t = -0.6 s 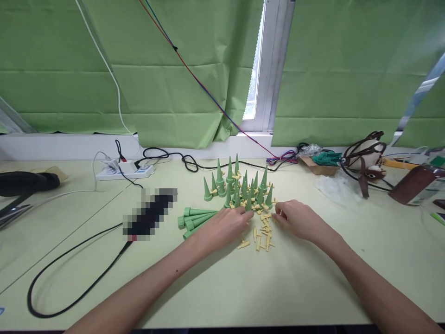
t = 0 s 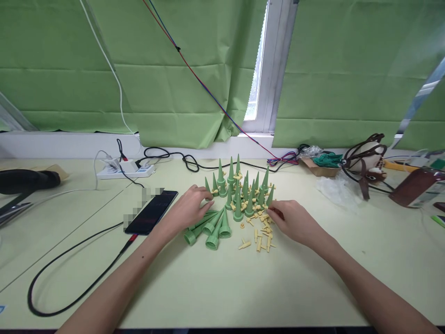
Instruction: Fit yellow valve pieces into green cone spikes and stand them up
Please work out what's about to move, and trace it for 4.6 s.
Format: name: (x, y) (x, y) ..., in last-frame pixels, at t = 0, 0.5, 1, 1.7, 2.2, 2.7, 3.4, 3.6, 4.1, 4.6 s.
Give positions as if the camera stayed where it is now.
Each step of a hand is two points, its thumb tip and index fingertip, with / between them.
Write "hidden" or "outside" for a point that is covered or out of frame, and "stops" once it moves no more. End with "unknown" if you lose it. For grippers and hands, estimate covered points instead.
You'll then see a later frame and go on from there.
green cone spike: (225, 225) (225, 225) (225, 225) (236, 224) (237, 225) (236, 224) hidden hidden hidden (234, 226)
yellow valve piece: (245, 245) (245, 245) (245, 245) (245, 245) (245, 245) (243, 242) (249, 224) stops
left hand: (214, 203)/(213, 205) (207, 210)/(210, 214) (210, 198)/(212, 203) (243, 217)/(233, 219) (241, 219)/(230, 221) (241, 216)/(228, 219) (243, 222)/(238, 229) (243, 222)/(240, 228) (243, 223)/(241, 228) (238, 211)/(237, 208)
right hand: (270, 210)/(278, 222) (265, 216)/(270, 227) (264, 217)/(267, 227) (255, 228)/(254, 232) (250, 244)/(252, 244) (248, 241)/(250, 245) (252, 230)/(251, 231) (252, 227)/(254, 229) (251, 227)/(254, 235) (253, 223)/(253, 227)

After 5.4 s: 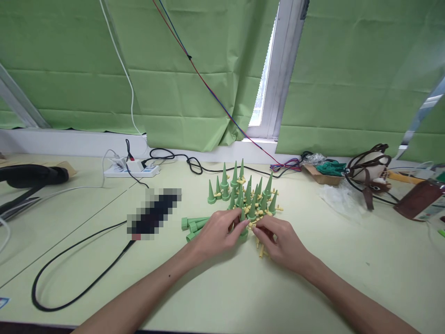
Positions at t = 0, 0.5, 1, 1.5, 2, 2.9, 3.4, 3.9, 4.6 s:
green cone spike: (243, 225) (244, 224) (244, 224) (246, 224) (248, 222) (253, 232) (254, 230) stops
yellow valve piece: (252, 225) (252, 225) (252, 225) (253, 225) (256, 221) (260, 220) (262, 222) stops
left hand: (246, 221)/(235, 231) (247, 221)/(235, 231) (247, 223)/(236, 231) (248, 225)/(242, 232) (249, 228)/(250, 218) (252, 224)/(240, 236) (255, 232)/(244, 236) (248, 228)/(252, 228) (245, 223)/(239, 237)
right hand: (256, 228)/(259, 238) (256, 229)/(259, 240) (256, 230)/(259, 241) (256, 228)/(258, 239) (257, 222)/(260, 234) (265, 218)/(265, 231) stops

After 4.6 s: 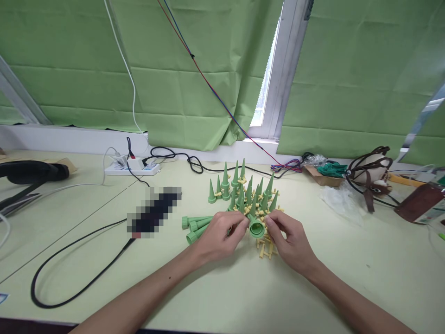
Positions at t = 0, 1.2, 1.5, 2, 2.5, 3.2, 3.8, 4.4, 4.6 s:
left hand: (247, 223)/(240, 237) (258, 241)/(249, 234) (256, 241)/(250, 230) (254, 237)/(262, 226) (248, 233)/(260, 228) (253, 238)/(252, 218) (256, 227)/(245, 237) (258, 237)/(245, 233) (257, 237)/(243, 232)

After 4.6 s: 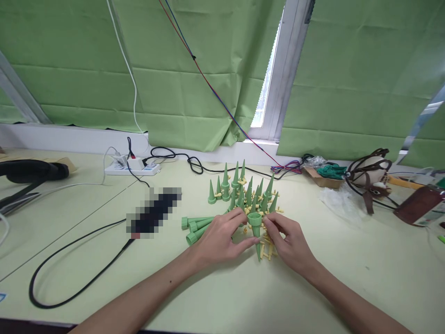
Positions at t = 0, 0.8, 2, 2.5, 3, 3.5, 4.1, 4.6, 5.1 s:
green cone spike: (256, 231) (256, 231) (254, 222) (254, 224) (252, 226) (257, 231) (258, 233) (263, 230) (258, 236)
left hand: (257, 238)/(243, 233) (245, 229)/(250, 227) (258, 229)/(250, 234) (259, 237)/(251, 231) (253, 233)/(256, 227) (249, 232)/(260, 228) (249, 231)/(260, 229) (251, 227)/(246, 239) (257, 231)/(249, 238)

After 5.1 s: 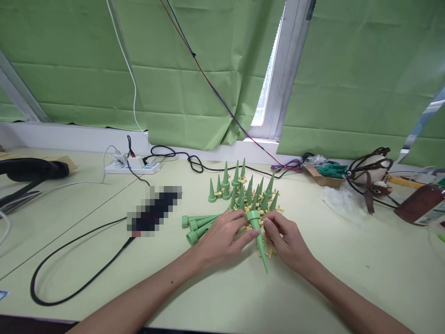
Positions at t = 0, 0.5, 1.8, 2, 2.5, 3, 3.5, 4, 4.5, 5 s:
green cone spike: (258, 235) (257, 229) (254, 224) (254, 220) (253, 223) (255, 227) (256, 226) (262, 228) (261, 236) (259, 228)
left hand: (257, 229)/(249, 237) (258, 235)/(247, 237) (247, 221)/(249, 229) (248, 216)/(243, 233) (255, 221)/(246, 232) (258, 232)/(250, 235) (257, 235)/(261, 223) (254, 220)/(244, 238) (259, 231)/(245, 237) (260, 238)/(252, 233)
right hand: (265, 219)/(264, 231) (265, 219)/(269, 235) (264, 221)/(266, 236) (264, 221)/(264, 234) (263, 221)/(264, 235) (262, 221)/(273, 238) (263, 219)/(273, 236) (267, 216)/(270, 231) (267, 219)/(272, 235) (266, 219)/(275, 238)

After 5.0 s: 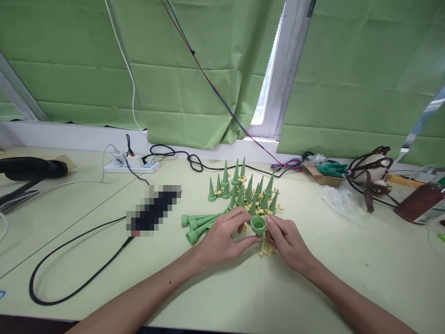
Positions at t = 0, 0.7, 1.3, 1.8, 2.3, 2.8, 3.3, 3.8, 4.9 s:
green cone spike: (259, 227) (259, 224) (257, 225) (255, 225) (256, 226) (252, 223) (253, 223) (253, 223) (246, 218)
yellow valve piece: hidden hidden (263, 223) (261, 223) (259, 227) (257, 232) (256, 237) (256, 236) (253, 227)
left hand: (260, 237)/(252, 232) (250, 225)/(250, 232) (255, 222)/(246, 237) (257, 229)/(251, 235) (256, 230)/(249, 233) (252, 219)/(240, 233) (253, 219)/(242, 235) (252, 219)/(242, 235) (250, 215)/(247, 220)
right hand: (266, 219)/(275, 237) (267, 217)/(275, 234) (265, 220)/(268, 235) (263, 221)/(274, 237) (262, 220)/(275, 236) (254, 236)/(272, 245) (250, 237)/(266, 249) (249, 237)/(263, 248) (260, 224)/(268, 239)

